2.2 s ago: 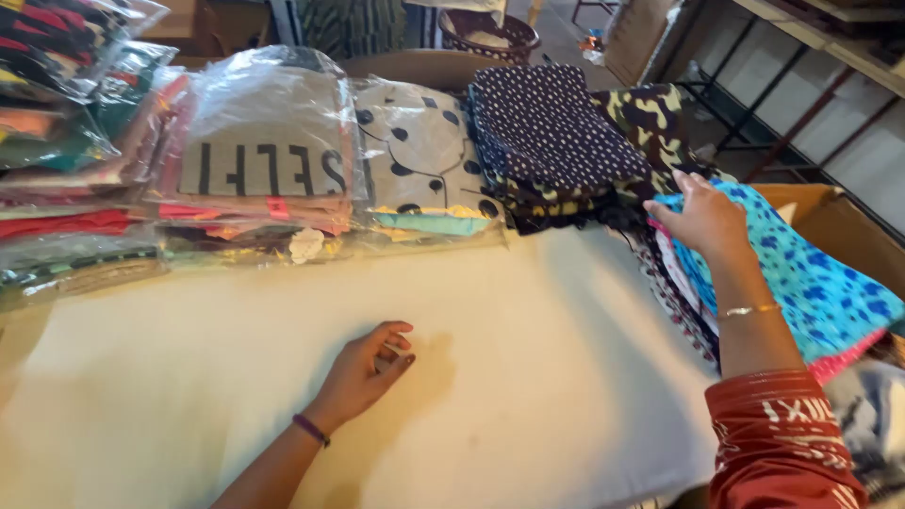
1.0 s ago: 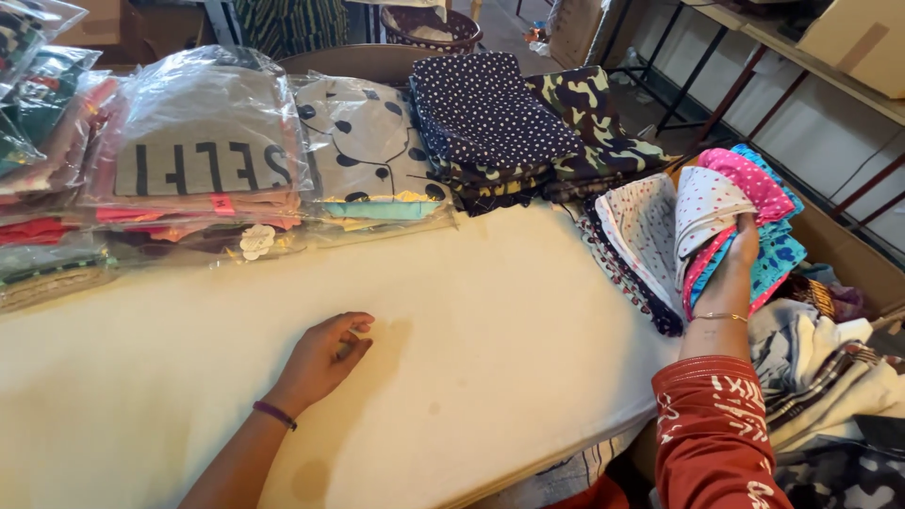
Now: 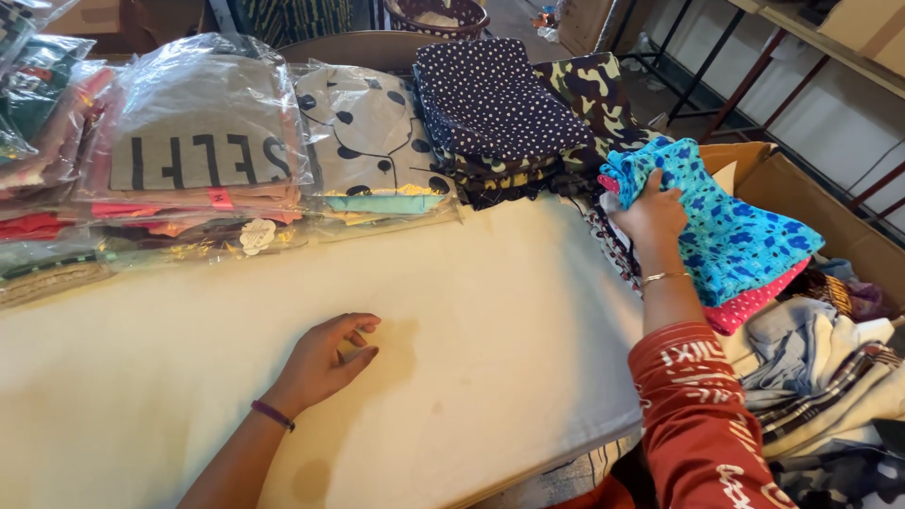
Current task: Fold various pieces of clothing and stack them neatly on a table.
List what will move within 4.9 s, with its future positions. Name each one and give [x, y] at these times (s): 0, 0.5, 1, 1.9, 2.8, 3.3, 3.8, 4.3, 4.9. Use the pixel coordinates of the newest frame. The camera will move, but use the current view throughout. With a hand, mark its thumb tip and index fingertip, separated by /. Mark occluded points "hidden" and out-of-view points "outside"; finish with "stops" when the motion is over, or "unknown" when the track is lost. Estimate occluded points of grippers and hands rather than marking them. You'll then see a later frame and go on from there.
folded clothes bundle with blue floral top: [721, 233] [734, 228] [732, 231] [827, 184] [614, 72] [606, 77] [611, 61] [608, 75] [615, 76]
folded clothes bundle with white flamingo-print top: [617, 252] [617, 252] [617, 252] [617, 252] [617, 252] [617, 252] [617, 252] [617, 252] [706, 206]
left hand: [372, 352]/[373, 323] [372, 351]/[374, 322] [373, 353]/[375, 323] [376, 356]/[379, 327] [382, 370]/[387, 336] [382, 366]/[388, 333] [377, 366]/[385, 331] [383, 368]/[388, 336] [378, 356]/[387, 322]
right hand: [610, 200]/[664, 168] [660, 202]/[676, 191] [629, 203]/[678, 188] [859, 160]/[841, 136] [576, 143]/[595, 93] [597, 126]/[599, 106] [563, 92]/[583, 80] [628, 141]/[629, 125] [601, 251]/[638, 198]

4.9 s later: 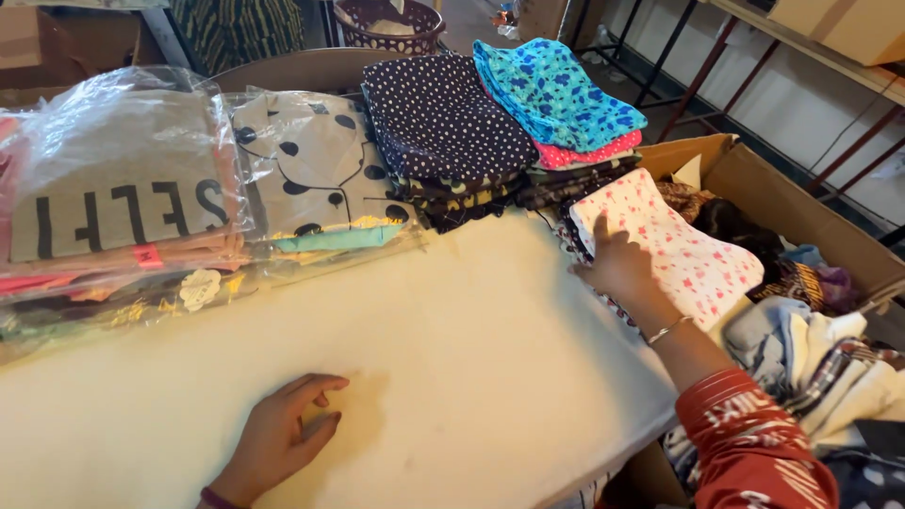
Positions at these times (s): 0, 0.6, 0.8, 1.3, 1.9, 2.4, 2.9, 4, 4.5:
folded clothes bundle with white flamingo-print top: [665, 252] [678, 258] [669, 237] [712, 139] [460, 87] [461, 87] [457, 92] hidden [452, 80]
right hand: [571, 274]/[605, 216] [609, 254]/[633, 240] [687, 223]/[677, 232] [719, 145]/[739, 116] [418, 141]/[423, 103] [453, 134]/[460, 99] [484, 157]/[479, 121] unknown

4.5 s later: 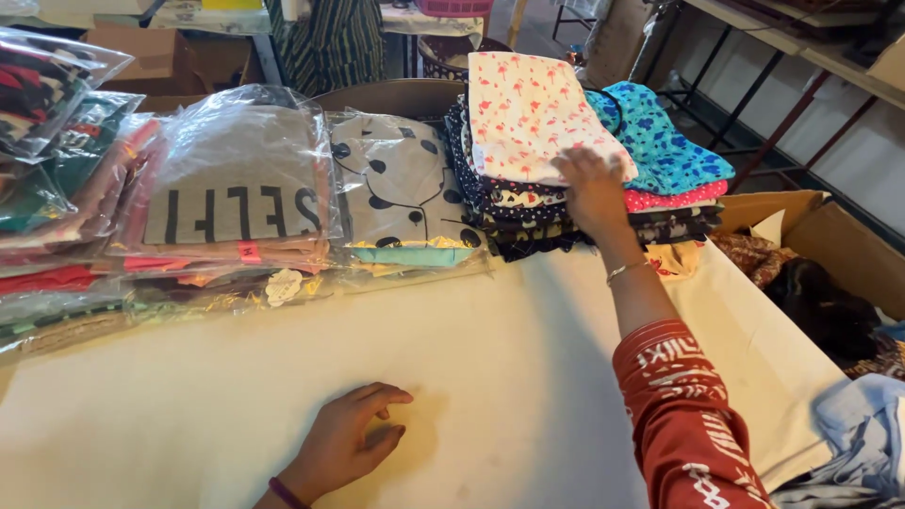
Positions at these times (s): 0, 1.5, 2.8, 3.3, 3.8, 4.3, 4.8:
blue-grey camouflage pants: outside outside outside outside [542, 408] [558, 393] [560, 419]
left hand: [399, 433]/[409, 398] [396, 429]/[403, 397] [389, 354]/[377, 317] [387, 361]/[379, 325] [386, 361]/[376, 342] [386, 384]/[374, 331] [366, 340]/[344, 333]
right hand: [572, 186]/[557, 159] [510, 275]/[507, 234] unknown

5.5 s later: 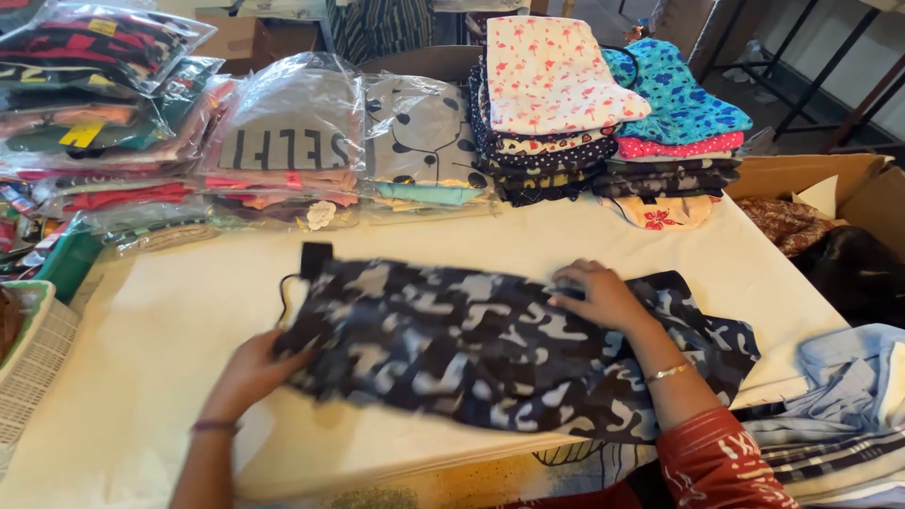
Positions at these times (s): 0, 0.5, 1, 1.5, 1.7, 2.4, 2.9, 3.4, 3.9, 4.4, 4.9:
blue-grey camouflage pants: [509, 351] [483, 372] [477, 379] [426, 372] [423, 366] [389, 326] [385, 321] [380, 318] [382, 320] [385, 317] [377, 312]
left hand: [311, 354]/[299, 349] [334, 288]/[324, 269] [367, 293]/[342, 302] [248, 299]/[224, 314] [233, 298]/[207, 314] [243, 258]/[229, 247] [217, 264]/[191, 269] [192, 264]/[166, 272] [227, 252]/[209, 236] [268, 256]/[264, 238] [247, 241]/[239, 227]
right hand: [552, 301]/[556, 278] [512, 317]/[513, 303] [518, 322]/[527, 309] [607, 336]/[618, 326] [676, 322]/[681, 315] [645, 236]/[664, 230] [662, 224]/[677, 222] [669, 223]/[680, 223] [665, 229]/[679, 228] [671, 226]/[680, 224] [676, 223]/[666, 206]

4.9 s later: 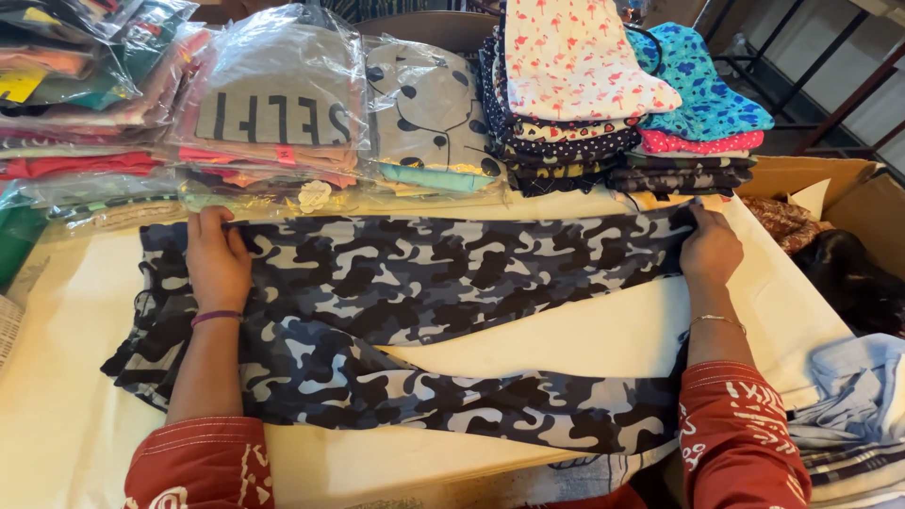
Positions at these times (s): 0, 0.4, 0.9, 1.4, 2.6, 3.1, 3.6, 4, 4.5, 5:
left hand: [238, 231]/[230, 215] [292, 248]/[266, 210] [411, 310]/[405, 264] [392, 295]/[380, 251] stops
right hand: [699, 226]/[689, 208] [667, 227]/[682, 200] [567, 254]/[565, 224] [574, 250]/[574, 219] [604, 241]/[611, 216] [547, 262]/[542, 231] [563, 250]/[557, 224] [569, 247]/[570, 218] [507, 297]/[493, 261] [630, 232]/[651, 208]

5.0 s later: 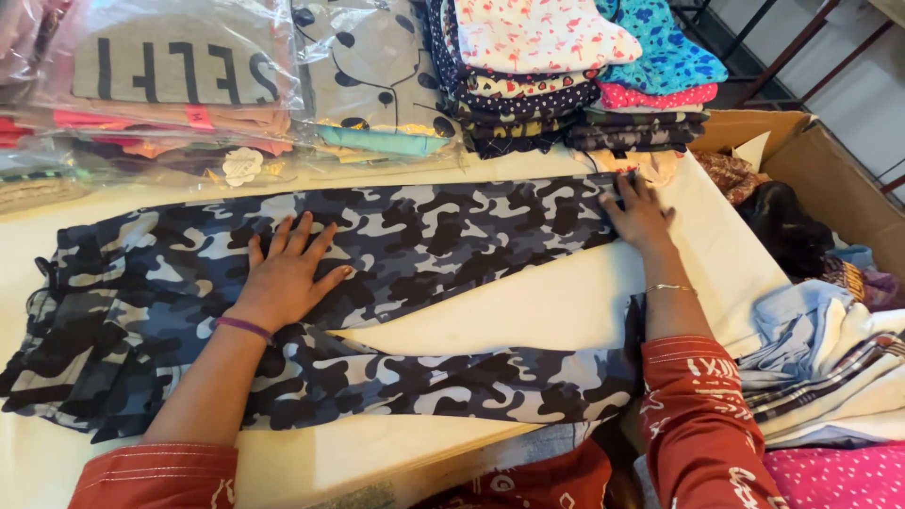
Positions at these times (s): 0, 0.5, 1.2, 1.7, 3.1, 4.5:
right hand: [595, 200]/[615, 175] [562, 204]/[571, 176] [503, 242]/[492, 211] [509, 236]/[501, 201] [555, 213]/[564, 184] [549, 218]/[552, 186]

